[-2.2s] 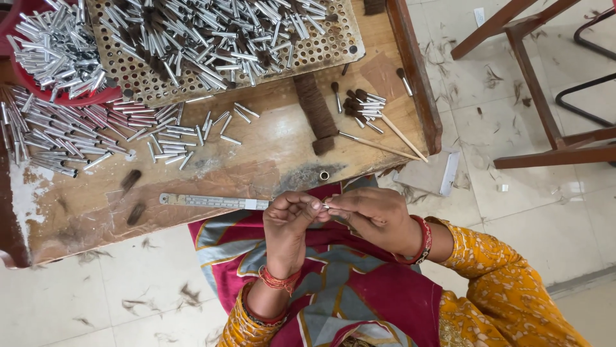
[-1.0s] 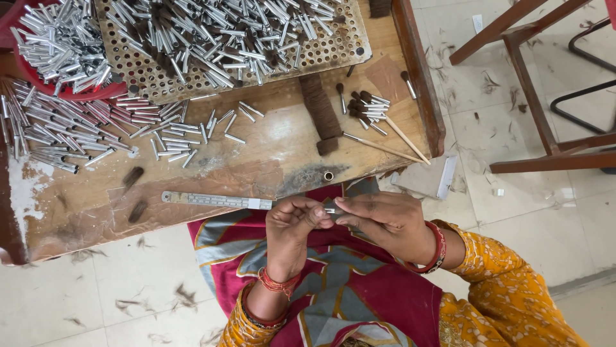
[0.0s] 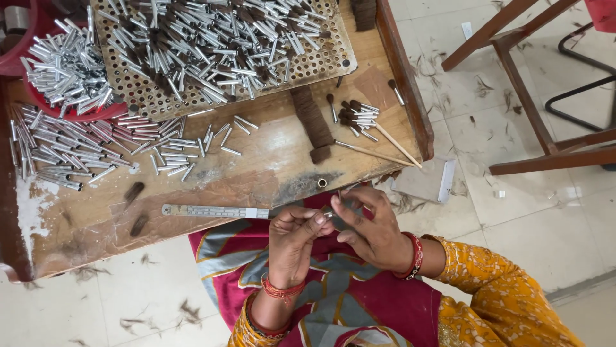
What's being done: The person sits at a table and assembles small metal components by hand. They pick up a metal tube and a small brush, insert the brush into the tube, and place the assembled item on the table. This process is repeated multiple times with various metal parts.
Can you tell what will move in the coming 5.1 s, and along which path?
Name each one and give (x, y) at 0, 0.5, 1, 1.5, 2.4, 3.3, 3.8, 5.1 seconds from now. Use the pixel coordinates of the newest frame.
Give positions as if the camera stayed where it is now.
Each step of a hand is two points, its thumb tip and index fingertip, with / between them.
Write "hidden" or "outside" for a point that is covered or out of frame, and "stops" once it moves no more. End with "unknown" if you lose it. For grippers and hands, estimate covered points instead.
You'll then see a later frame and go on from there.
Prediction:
wooden stick with metal tip: (374, 153) (374, 153) (355, 200) (352, 205) (378, 155) stops
silver tube with brown bristles: (326, 215) (315, 208) (292, 192) (307, 197) (321, 202) (324, 201) (304, 215) (272, 218)
left hand: (316, 218)/(313, 214) (315, 212)/(315, 202) (292, 197)/(292, 189) (305, 200)/(302, 193) (322, 212)/(320, 204) (328, 218)/(319, 205) (309, 240)/(309, 228) (257, 223)/(244, 211)
right hand: (338, 235)/(336, 203) (340, 206)/(339, 189) (359, 205)/(344, 193) (354, 211)/(334, 200) (329, 205)/(324, 194) (330, 212)/(329, 202) (315, 220)/(309, 210) (283, 223)/(275, 216)

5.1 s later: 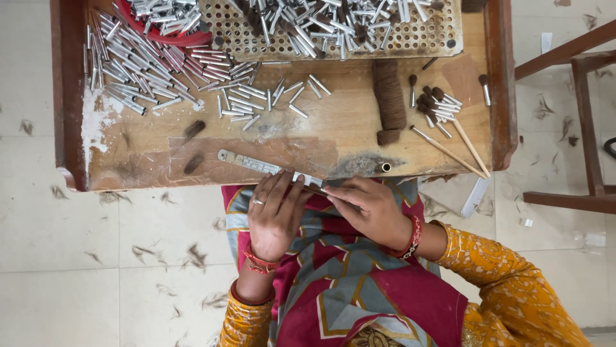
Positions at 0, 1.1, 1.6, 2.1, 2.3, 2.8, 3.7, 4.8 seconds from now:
silver tube with brown bristles: (323, 192) (396, 181) hidden hidden hidden hidden hidden hidden
tuft of brown bristles: hidden hidden (390, 149) (395, 161) (393, 161) (391, 163) (359, 184) (352, 188)
left hand: (306, 193)/(300, 178) (365, 197)/(368, 188) (380, 148)/(387, 142) (387, 151)/(389, 143) (384, 160)/(384, 151) (384, 163)/(381, 151) (369, 189)/(365, 179) (370, 190)/(368, 187)
right hand: (332, 201)/(327, 191) (400, 188)/(400, 184) (419, 185)/(401, 167) (399, 177)/(400, 164) (396, 178)/(398, 169) (398, 184)/(399, 178) (401, 200)/(395, 184) (408, 193)/(408, 187)

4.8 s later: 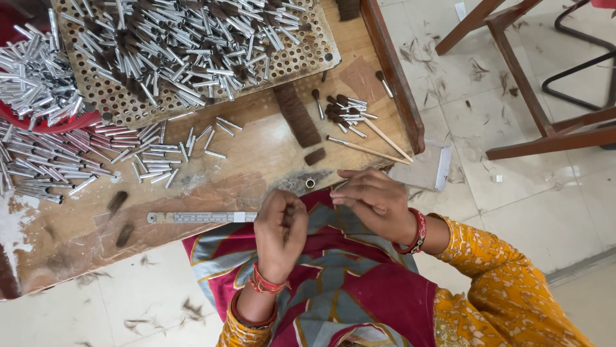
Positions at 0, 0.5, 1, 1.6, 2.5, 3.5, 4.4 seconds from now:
small brass cup mould: (310, 183) (318, 187) (318, 191) (316, 194) (313, 186) stops
tuft of brown bristles: (290, 209) (316, 186) (319, 190) (317, 192) (313, 184) stops
left hand: (307, 206)/(305, 203) (315, 192)/(312, 180) (314, 201)/(305, 176) (314, 202)/(294, 167) (251, 179)/(245, 168) (317, 193)/(303, 180) (310, 191)/(303, 183)
right hand: (341, 199)/(336, 195) (328, 189)/(321, 179) (327, 207)/(316, 181) (325, 203)/(316, 186) (317, 195)/(309, 181) (324, 193)/(312, 178) (314, 188)/(308, 178)

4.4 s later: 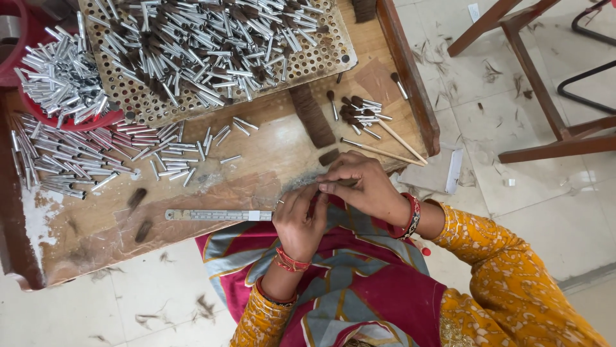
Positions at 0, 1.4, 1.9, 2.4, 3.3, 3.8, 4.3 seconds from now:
silver metal tube: (230, 159) (230, 159) (230, 159) (234, 158) (333, 217) (329, 215) (330, 213)
tuft of brown bristles: (321, 185) (335, 211) (331, 219) (339, 212) (336, 215) stops
left hand: (321, 193)/(315, 185) (321, 214)/(324, 212) (329, 220)/(332, 214) (227, 163)/(228, 161) (321, 211)/(322, 210) stops
right hand: (325, 190)/(320, 180) (354, 218)/(346, 211) (353, 223)/(339, 215) (348, 214)/(339, 207) (351, 220)/(345, 213) (346, 219)/(338, 209) (344, 222)/(337, 210)

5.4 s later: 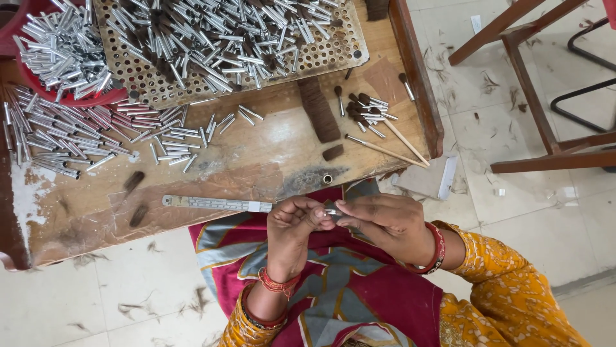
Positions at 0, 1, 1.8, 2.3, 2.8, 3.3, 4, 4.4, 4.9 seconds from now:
wooden stick with metal tip: (386, 151) (386, 151) (358, 197) (358, 199) (383, 149) stops
silver metal tube: (329, 211) (329, 213) (299, 184) (313, 188) (316, 190) (325, 197) (327, 194) (323, 201) (282, 209)
left hand: (320, 211)/(318, 206) (323, 214)/(321, 204) (297, 188)/(295, 184) (308, 193)/(303, 187) (319, 199)/(315, 189) (330, 207)/(324, 201) (331, 208)/(326, 198) (324, 222)/(323, 214) (252, 210)/(244, 198)
right hand: (348, 222)/(342, 205) (342, 216)/(337, 202) (360, 204)/(341, 193) (354, 204)/(337, 192) (365, 162)/(360, 151) (332, 199)/(334, 193) (332, 196)/(334, 191) (331, 206)/(330, 200) (292, 212)/(281, 205)

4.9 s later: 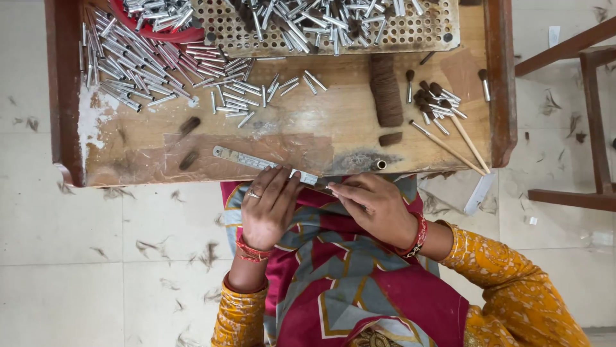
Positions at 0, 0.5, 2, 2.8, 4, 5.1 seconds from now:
small brass cup mould: (381, 165) (381, 165) (381, 165) (381, 165) (381, 165) (391, 176)
silver metal tube: (331, 192) (320, 184) hidden hidden hidden hidden
tuft of brown bristles: hidden hidden (394, 164) (395, 170) (389, 203) (386, 175)
left hand: (299, 185)/(296, 171) (297, 184)/(298, 169) (389, 157)/(392, 147) (393, 155)/(393, 143) (384, 205)/(383, 202) (378, 180)/(382, 168)
right hand: (339, 197)/(331, 187) (329, 193)/(323, 186) (407, 181)/(402, 166) (407, 186)/(406, 181) (402, 216)/(403, 201) (402, 182)/(397, 174)

